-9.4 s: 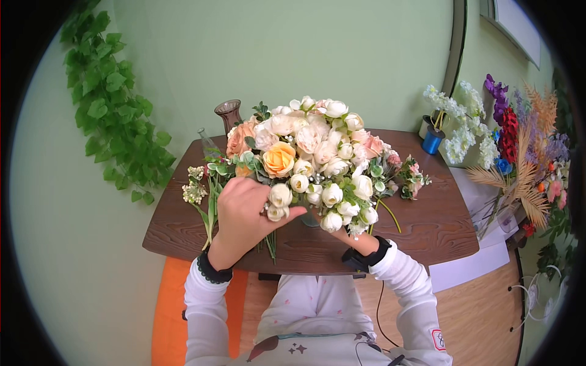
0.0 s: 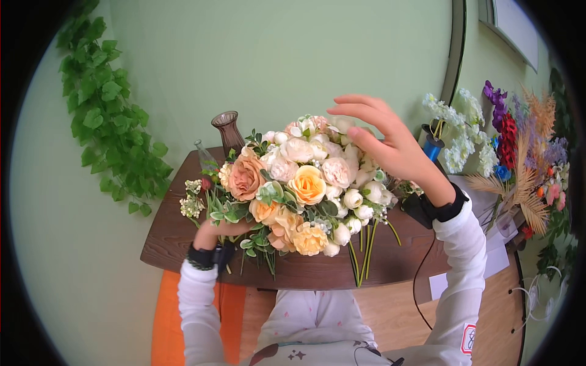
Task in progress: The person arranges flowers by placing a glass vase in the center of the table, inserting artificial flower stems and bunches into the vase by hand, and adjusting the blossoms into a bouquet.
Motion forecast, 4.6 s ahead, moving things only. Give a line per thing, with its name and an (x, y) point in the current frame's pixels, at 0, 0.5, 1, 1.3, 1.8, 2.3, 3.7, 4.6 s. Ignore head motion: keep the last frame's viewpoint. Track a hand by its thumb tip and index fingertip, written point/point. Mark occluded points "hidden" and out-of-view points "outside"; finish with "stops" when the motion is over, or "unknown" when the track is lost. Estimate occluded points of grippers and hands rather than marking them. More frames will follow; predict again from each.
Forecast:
left hand: (250, 219)/(257, 203) (263, 143)/(269, 127) (283, 173)/(289, 146) (290, 166)/(300, 137) (291, 173)/(305, 149) (294, 169)/(298, 148) (293, 147)/(296, 144) (308, 151)/(305, 132)
right hand: (353, 132)/(336, 112) (325, 140)/(312, 133) (333, 137)/(322, 130) (329, 136)/(317, 123) (325, 139)/(315, 130) (328, 141)/(318, 132) (321, 146)/(310, 139) (342, 130)/(323, 122)

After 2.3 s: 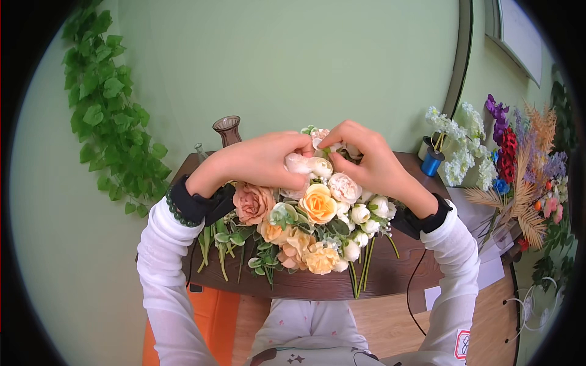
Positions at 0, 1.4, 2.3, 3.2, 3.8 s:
left hand: (300, 182)/(304, 161) (300, 160)/(302, 156) (315, 166)/(312, 145) (309, 167)/(331, 142) (301, 167)/(324, 138)
right hand: (336, 156)/(327, 146) (328, 160)/(317, 153) (350, 145)/(331, 136) (347, 167)/(346, 162) (350, 152)/(350, 148)

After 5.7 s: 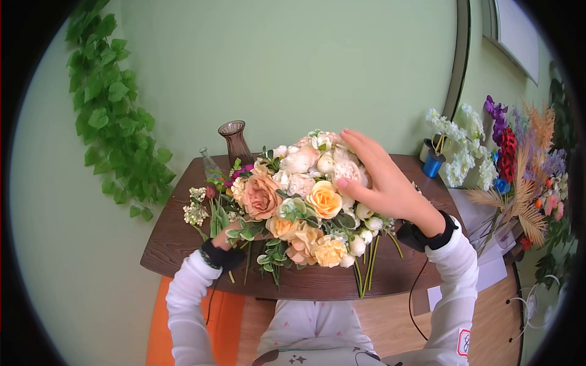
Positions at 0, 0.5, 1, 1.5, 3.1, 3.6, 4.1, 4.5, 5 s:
right hand: (344, 182)/(349, 136) (353, 174)/(341, 145) (350, 172)/(338, 145) (357, 159)/(344, 126) (328, 161)/(308, 141) (327, 161)/(314, 138) (330, 163)/(313, 145) (330, 164)/(314, 144) (326, 166)/(316, 152)

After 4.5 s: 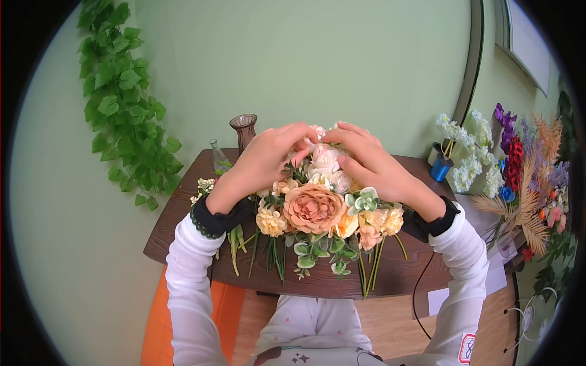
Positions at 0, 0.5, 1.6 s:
left hand: (303, 155)/(311, 141) (281, 152)/(287, 140) (280, 158)/(286, 152)
right hand: (344, 160)/(329, 140) (341, 162)/(331, 148) (340, 158)/(340, 151)

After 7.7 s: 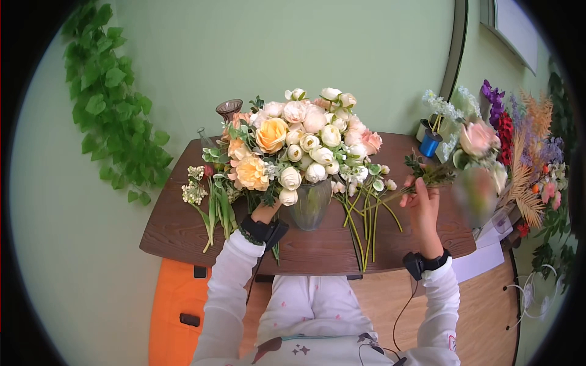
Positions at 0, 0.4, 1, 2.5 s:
pink rose bunch: (472, 165) (463, 234) (419, 220) (370, 186)
right hand: (417, 179)/(416, 167) (390, 204)/(399, 176) (349, 192)/(344, 183) (408, 184)/(395, 162)

